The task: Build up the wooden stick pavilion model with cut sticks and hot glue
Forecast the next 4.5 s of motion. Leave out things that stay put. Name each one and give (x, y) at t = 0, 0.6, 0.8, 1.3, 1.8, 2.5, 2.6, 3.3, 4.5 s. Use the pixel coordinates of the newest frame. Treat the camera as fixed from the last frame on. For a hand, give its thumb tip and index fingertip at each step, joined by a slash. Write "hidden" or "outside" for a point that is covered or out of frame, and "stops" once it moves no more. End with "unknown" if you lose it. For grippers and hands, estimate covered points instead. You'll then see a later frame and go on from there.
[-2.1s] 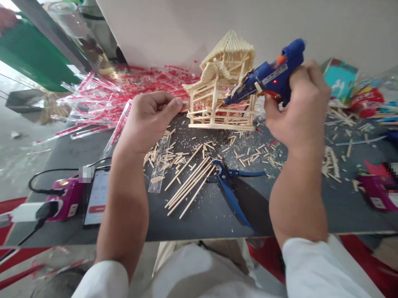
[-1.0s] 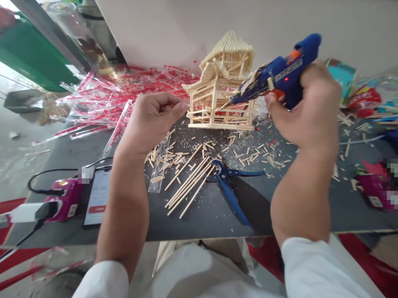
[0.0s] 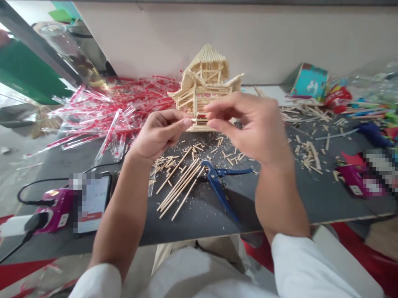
short cut wooden stick: (200, 120) (203, 121) (204, 122) (201, 134) (200, 135) stops
left hand: (193, 123)/(191, 124) (194, 123)/(187, 131) (196, 128)/(187, 140) (195, 142)/(182, 150) (195, 144)/(183, 151) stops
right hand: (212, 122)/(205, 114) (217, 106)/(213, 99) (214, 114)/(208, 109) (208, 129)/(198, 130) (202, 132)/(198, 131) (198, 134)/(192, 136) (198, 134)/(192, 137) (201, 134)/(199, 135) (199, 133)/(197, 137)

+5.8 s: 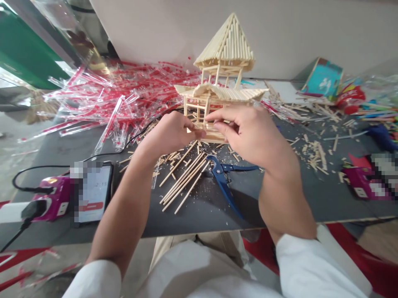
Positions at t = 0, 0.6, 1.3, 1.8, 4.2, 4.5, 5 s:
blue hot glue gun: hidden hidden (269, 132) (309, 121) (296, 125) stops
short cut wooden stick: (209, 127) (220, 129) (222, 133) hidden hidden (224, 132) (223, 132)
right hand: (218, 124)/(204, 123) (244, 133)/(237, 130) (267, 140)/(278, 136) (286, 130)/(314, 112) (283, 138)/(293, 127) (283, 136)/(294, 124) (281, 137)/(290, 125)

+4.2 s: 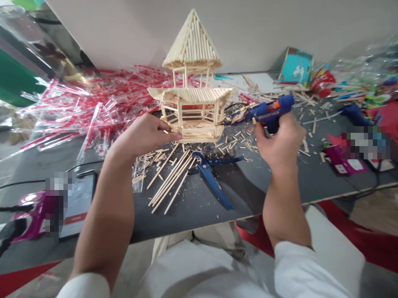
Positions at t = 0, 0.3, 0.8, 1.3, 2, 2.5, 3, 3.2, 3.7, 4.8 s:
blue hot glue gun: (267, 112) (270, 110) (269, 110) (268, 111) (267, 109) (253, 131) stops
short cut wooden stick: hidden (197, 126) (197, 126) (197, 126) (197, 124) (195, 118) stops
right hand: (258, 126)/(265, 114) (258, 124)/(266, 111) (256, 125)/(263, 113) (256, 125)/(264, 112) (255, 125)/(265, 122) (220, 138)/(216, 135) (161, 139)/(160, 137) (163, 139)/(161, 136) (164, 142)/(158, 138) (165, 145)/(161, 143)

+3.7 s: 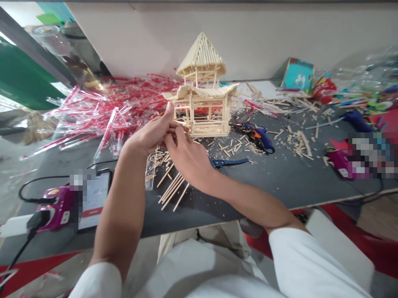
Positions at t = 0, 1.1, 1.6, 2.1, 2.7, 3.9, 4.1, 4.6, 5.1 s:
left hand: (183, 109)/(187, 131) (180, 108)/(189, 128) (182, 109)/(190, 129) (189, 118)/(187, 138) stops
right hand: (177, 143)/(170, 140) (177, 146)/(172, 144) (185, 142)/(177, 143) (246, 115)/(239, 116) (228, 119)/(223, 119) (226, 120)/(221, 120) (226, 120)/(224, 120) (223, 122)/(224, 122) (227, 119)/(225, 119)

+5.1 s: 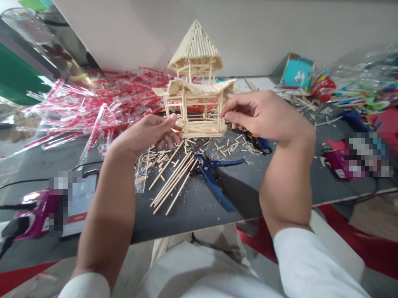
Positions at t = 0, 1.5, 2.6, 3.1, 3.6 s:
right hand: (223, 118)/(220, 118) (218, 121)/(218, 119) (198, 165)/(193, 134) (193, 152)/(194, 135) (177, 194)/(169, 177)

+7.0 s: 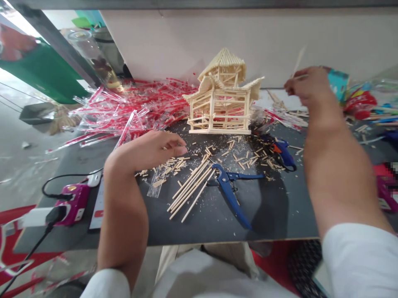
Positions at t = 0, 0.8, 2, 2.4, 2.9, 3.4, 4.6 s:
long wooden stick: (298, 64) (283, 98) (229, 94) stops
left hand: (186, 150)/(185, 150) (223, 129)/(221, 134) (209, 123)/(211, 117) stops
right hand: (289, 80)/(294, 80) (232, 127)/(230, 123) (211, 112)/(223, 107) (213, 107)/(223, 108) (212, 108)/(223, 108) (210, 112)/(223, 109) (211, 120)/(217, 118)

